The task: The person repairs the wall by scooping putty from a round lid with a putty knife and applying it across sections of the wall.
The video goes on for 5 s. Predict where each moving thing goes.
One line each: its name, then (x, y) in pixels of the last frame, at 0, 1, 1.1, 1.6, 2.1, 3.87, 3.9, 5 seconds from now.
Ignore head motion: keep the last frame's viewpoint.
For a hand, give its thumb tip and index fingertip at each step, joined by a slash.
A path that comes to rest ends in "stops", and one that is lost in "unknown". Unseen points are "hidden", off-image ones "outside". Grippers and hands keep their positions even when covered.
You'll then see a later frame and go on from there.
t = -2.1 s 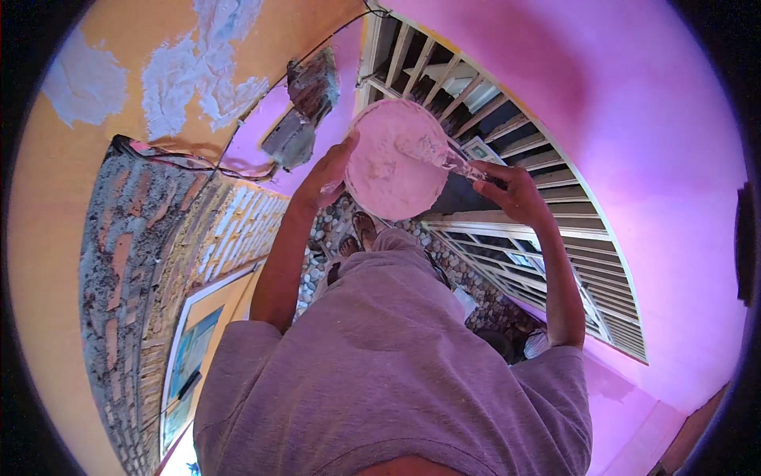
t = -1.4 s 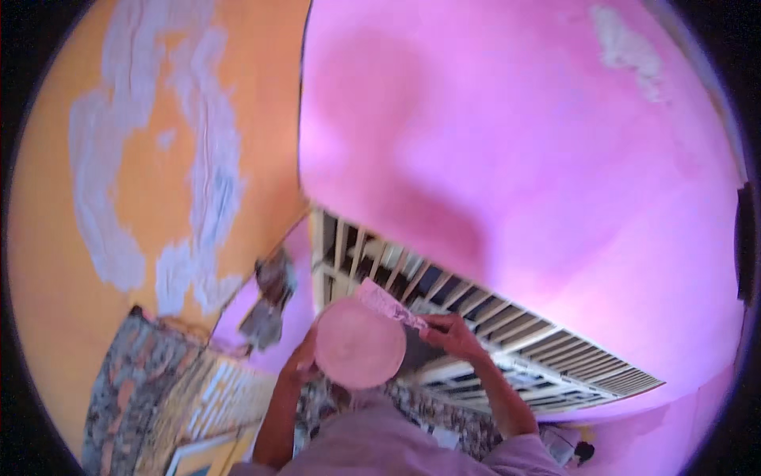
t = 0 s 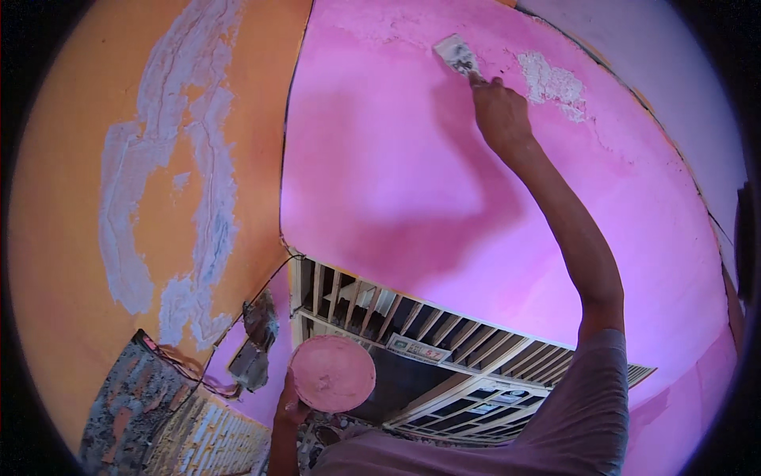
putty knife: (470, 71) (524, 90) (517, 84) (501, 117) (497, 104) (485, 65) (484, 63) (478, 81)
right hand: (484, 93)/(483, 84) (531, 123)/(526, 98) (521, 112)/(518, 92) (501, 147)/(505, 117) (496, 131)/(498, 110) (486, 98)/(487, 85) (485, 93)/(489, 82) (478, 111)/(482, 107)

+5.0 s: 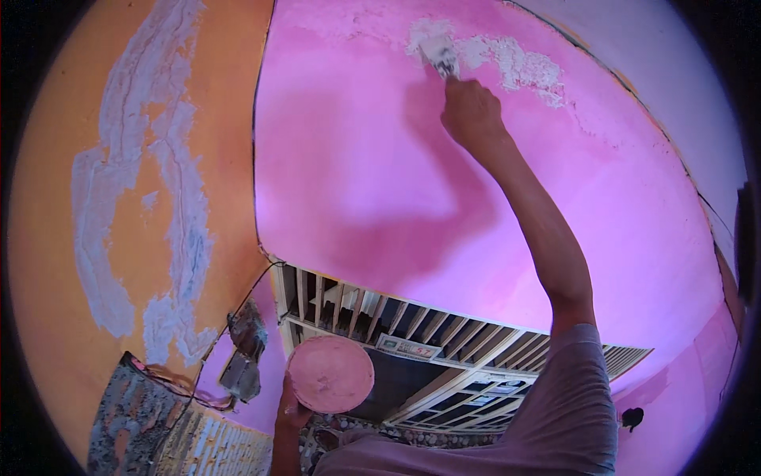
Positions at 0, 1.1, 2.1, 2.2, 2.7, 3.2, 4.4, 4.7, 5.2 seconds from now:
round pink putty lid: (332, 374) (333, 373) (331, 370) (329, 368) (329, 364) (337, 362) (306, 339) (304, 340) (322, 346)
putty knife: (449, 71) (482, 98) (470, 69) (469, 60) (528, 72) (517, 86) (379, 374) (370, 379) (369, 378)
left hand: (286, 371)/(306, 357) (286, 370)/(308, 358) (284, 366)/(306, 354) (282, 364)/(304, 352) (281, 359)/(305, 347) (290, 356)/(313, 342) (274, 356)/(292, 340) (286, 359)/(303, 349) (308, 381)/(311, 363)
right hand: (452, 103)/(455, 99) (480, 128)/(482, 105) (471, 106)/(472, 83) (473, 95)/(472, 70) (535, 102)/(529, 78) (517, 117)/(517, 91) (388, 376)/(376, 373) (381, 378)/(368, 380) (379, 378)/(368, 378)

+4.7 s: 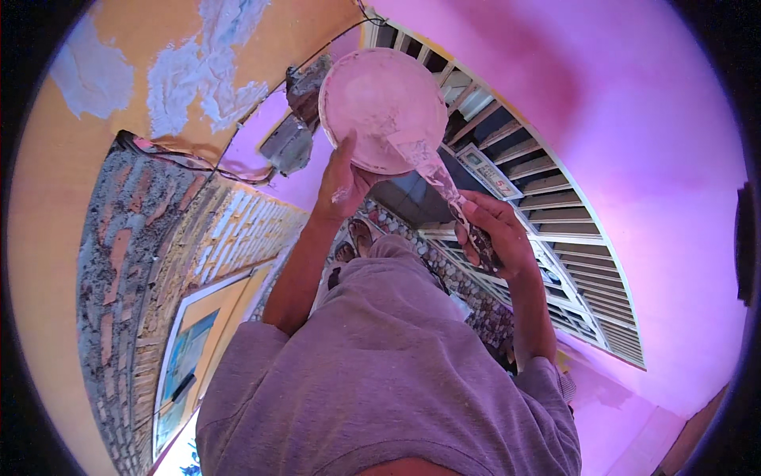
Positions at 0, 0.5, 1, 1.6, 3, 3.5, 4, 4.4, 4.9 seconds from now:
round pink putty lid: (383, 111) (404, 127) (403, 130) (387, 120) (414, 167) (430, 188) (436, 169) (430, 155) (426, 159)
putty knife: (452, 198) (451, 194) (443, 188) (477, 197) (481, 180) (465, 195) (576, 167) hidden hidden
left hand: (348, 130)/(377, 123) (368, 167)/(380, 144) (370, 166)/(382, 141) (361, 162)/(378, 140) (366, 182)/(385, 162) (400, 198)/(416, 179) (377, 186)/(405, 163) (380, 164)/(409, 154) (377, 168)/(405, 155)
right hand: (469, 204)/(448, 197) (465, 203)/(448, 193) (455, 194)/(441, 187) (495, 210)/(480, 201) (495, 183)/(483, 178) (477, 201)/(466, 193) (583, 195)/(566, 185) unknown

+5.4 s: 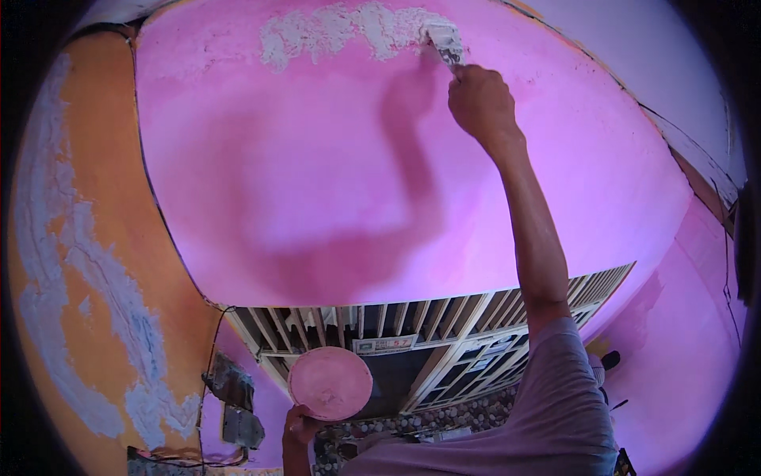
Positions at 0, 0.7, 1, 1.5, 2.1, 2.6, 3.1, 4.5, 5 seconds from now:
round pink putty lid: (331, 383) (329, 374) (347, 331) (335, 359) (333, 364) (332, 366) stops
putty knife: (454, 62) (457, 84) (426, 106) (450, 76) (437, 97) (444, 85) (422, 89) (436, 97) (472, 110)
left hand: (306, 412)/(317, 390) (308, 402)/(320, 382) (326, 363)/(338, 339) (317, 389)/(327, 367) (315, 392)/(326, 374) (313, 394)/(326, 377) (311, 397)/(323, 376) stops
right hand: (456, 83)/(456, 75) (452, 118)/(453, 102) (423, 130)/(430, 111) (443, 97)/(448, 80) (431, 120)/(435, 108) (440, 103)/(441, 99) (416, 117)/(419, 99) (436, 122)/(436, 111) (464, 131)/(467, 115)

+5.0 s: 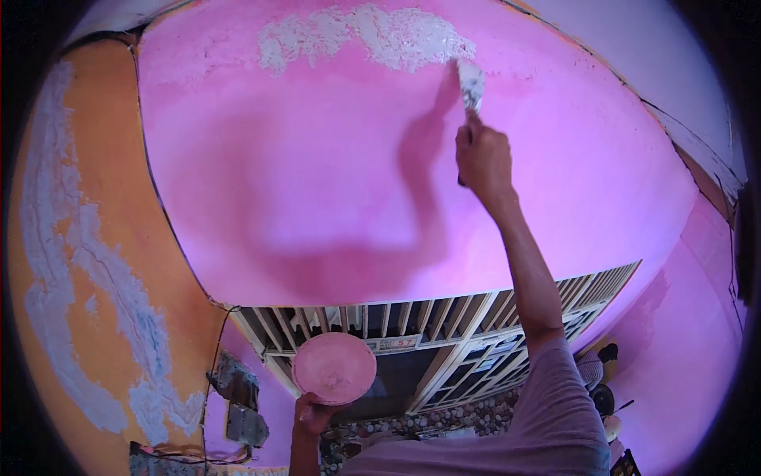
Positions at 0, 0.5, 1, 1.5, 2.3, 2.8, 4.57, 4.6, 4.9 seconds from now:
round pink putty lid: (334, 369) (341, 367) (343, 366) (341, 366) (333, 367) (329, 369) (311, 385) stops
putty knife: (472, 109) (479, 121) (467, 118) (454, 105) (413, 99) (398, 94) (339, 83) (333, 77) (322, 93)
left hand: (314, 398)/(327, 378) (321, 396)/(334, 375) (323, 394)/(335, 374) (321, 393)/(335, 375) (315, 397)/(326, 376) (312, 402)/(322, 379) (299, 417)/(307, 394) (299, 418)/(307, 395) (297, 421)/(301, 396)
right hand: (464, 130)/(468, 115) (472, 143)/(480, 121) (463, 133)/(465, 116) (450, 125)/(451, 117) (413, 116)/(416, 115) (398, 114)/(403, 114) (342, 126)/(341, 96) (336, 119)/(335, 88) (330, 125)/(328, 95)

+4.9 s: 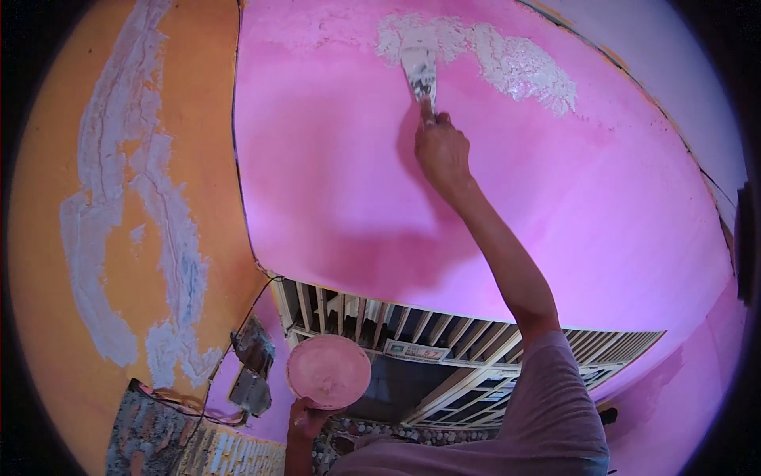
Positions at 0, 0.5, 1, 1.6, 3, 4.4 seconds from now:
putty knife: (424, 94) (425, 74) (422, 98) (390, 115) (454, 74) (454, 96)
right hand: (426, 126)/(429, 98) (416, 94)/(422, 68) (422, 128)/(430, 97) (385, 139)/(391, 126) (441, 93)/(450, 91) (447, 114)/(453, 109)

